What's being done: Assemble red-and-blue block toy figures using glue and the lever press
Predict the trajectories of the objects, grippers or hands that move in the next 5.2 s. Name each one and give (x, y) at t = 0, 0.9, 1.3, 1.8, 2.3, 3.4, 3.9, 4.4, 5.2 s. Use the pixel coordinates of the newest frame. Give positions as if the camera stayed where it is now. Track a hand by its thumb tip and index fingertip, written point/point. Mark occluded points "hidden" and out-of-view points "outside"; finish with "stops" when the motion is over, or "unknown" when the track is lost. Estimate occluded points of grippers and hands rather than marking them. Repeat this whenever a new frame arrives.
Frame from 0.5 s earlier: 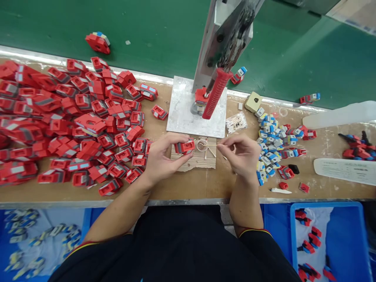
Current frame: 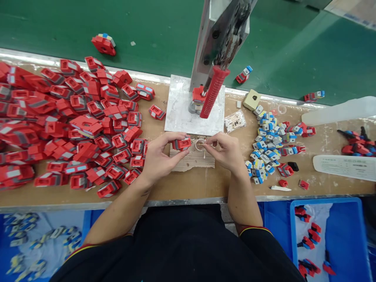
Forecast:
red toy body block: (182, 144) (185, 148) (186, 149) (185, 149) (184, 148) (175, 145) (191, 156) (187, 154) (189, 157)
thin wooden glue swab: (209, 144) (199, 149) (197, 150) (199, 149) (212, 146) (227, 139) stops
blue-and-yellow toy head block: hidden hidden hidden hidden hidden (262, 135) (215, 163) (218, 157) (200, 162)
left hand: (190, 150)/(185, 139) (195, 155)/(191, 145) (194, 156)/(191, 145) (193, 155)/(190, 144) (191, 152)/(189, 144) (187, 156)/(177, 135) (190, 166)/(197, 143) (193, 168)/(191, 147) (190, 164)/(195, 170)
right hand: (203, 144)/(206, 148) (206, 149)/(215, 152) (203, 150)/(211, 153) (206, 148)/(214, 153) (217, 146)/(225, 151) (253, 140)/(265, 126) (205, 169)/(213, 153) (204, 172)/(210, 145) (188, 173)/(195, 157)

